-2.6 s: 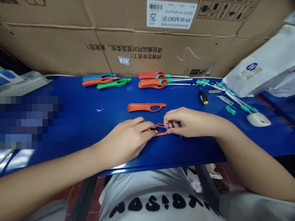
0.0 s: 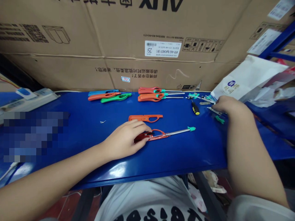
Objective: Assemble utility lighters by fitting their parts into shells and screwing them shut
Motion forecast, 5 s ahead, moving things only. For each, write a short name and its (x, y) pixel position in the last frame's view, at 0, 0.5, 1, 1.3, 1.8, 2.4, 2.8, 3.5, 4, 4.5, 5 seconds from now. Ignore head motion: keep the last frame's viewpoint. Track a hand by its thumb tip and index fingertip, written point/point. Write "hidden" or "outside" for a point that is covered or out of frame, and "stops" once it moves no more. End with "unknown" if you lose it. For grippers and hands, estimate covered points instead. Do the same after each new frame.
teal plastic trigger: (220, 120) (222, 121) (191, 121) (160, 122) (153, 126) (151, 128) (152, 129) (152, 133) (154, 129) (157, 129) (154, 130)
left hand: (147, 138)/(152, 134) (147, 139)/(151, 134) (148, 139)/(152, 134) (149, 135)/(150, 131) (152, 137)/(153, 134) (148, 131)/(148, 134) (148, 133)/(149, 136) (149, 136)/(149, 139) (151, 138)/(148, 135) (149, 137)/(151, 133) (148, 138)/(150, 131)
right hand: (213, 108)/(215, 107) (215, 119)/(216, 118) (191, 97)/(191, 97) (158, 115)/(162, 116) (152, 129)/(155, 127) (160, 133)/(161, 133) (161, 137)/(162, 137) (158, 136)/(159, 136) (161, 129)/(162, 131) (164, 129)/(165, 132) (160, 132)/(160, 133)

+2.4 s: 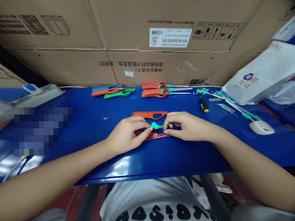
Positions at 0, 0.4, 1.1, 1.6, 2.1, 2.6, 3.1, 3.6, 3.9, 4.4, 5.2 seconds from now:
teal plastic trigger: (156, 126) (157, 127) (157, 131) (159, 127) (162, 127) (159, 128) (157, 129) (156, 129) (156, 129) (157, 129) (159, 133)
left hand: (152, 129)/(152, 132) (152, 131)/(153, 134) (153, 134)/(153, 137) (155, 137)/(152, 133) (153, 135)/(155, 131) (152, 136)/(155, 129) (151, 136)/(154, 130) (151, 136)/(154, 130) (151, 136)/(154, 130) (151, 136)/(154, 130) (153, 137)/(160, 131)
right hand: (165, 132)/(165, 131) (166, 135)/(167, 135) (162, 135)/(164, 135) (166, 127)/(167, 129) (169, 127)/(170, 130) (165, 130)/(165, 131) (163, 131)/(165, 132) (162, 132)/(164, 133) stops

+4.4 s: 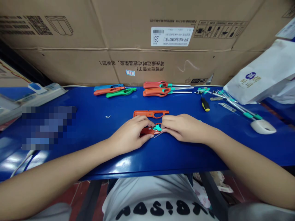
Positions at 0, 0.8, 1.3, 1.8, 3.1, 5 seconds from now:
orange lighter shell with metal nozzle tube: (155, 131) (156, 133) (157, 134) (158, 133) (157, 128) (160, 126)
left hand: (153, 134)/(155, 128) (154, 135)/(161, 130) (152, 137)/(163, 129) (153, 136)/(163, 125) (152, 132)/(161, 123) (150, 131)/(160, 126)
right hand: (164, 130)/(165, 132) (165, 131)/(166, 135) (164, 133)/(167, 133) (166, 134)/(167, 127) (167, 131)/(164, 127) (218, 105)/(222, 104)

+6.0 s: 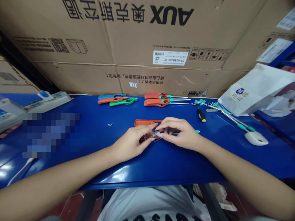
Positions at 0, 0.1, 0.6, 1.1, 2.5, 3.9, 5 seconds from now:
clear lighter gas tank: (155, 134) (155, 135) (150, 129) (150, 132) (148, 133) stops
left hand: (154, 139)/(160, 126) (154, 140)/(161, 127) (154, 131)/(155, 127) (154, 136)/(156, 130) (154, 135)/(156, 132) (154, 135)/(156, 133) (155, 136)/(158, 134)
right hand: (159, 135)/(156, 133) (160, 134)/(157, 135) (162, 139)/(159, 137) (159, 138)/(162, 136) (158, 136)/(161, 137) stops

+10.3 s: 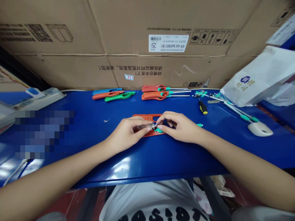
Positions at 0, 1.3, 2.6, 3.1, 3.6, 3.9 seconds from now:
clear lighter gas tank: (146, 126) (145, 131) stops
left hand: (151, 129)/(155, 124) (147, 132)/(149, 133) (147, 133)/(149, 134) (147, 133)/(149, 132) (148, 134)/(149, 133) (147, 134)/(151, 129)
right hand: (159, 128)/(157, 125) (163, 144)/(151, 132) (164, 148)/(151, 133) (175, 125)/(174, 126) (171, 129)/(169, 129) (165, 132)/(163, 131)

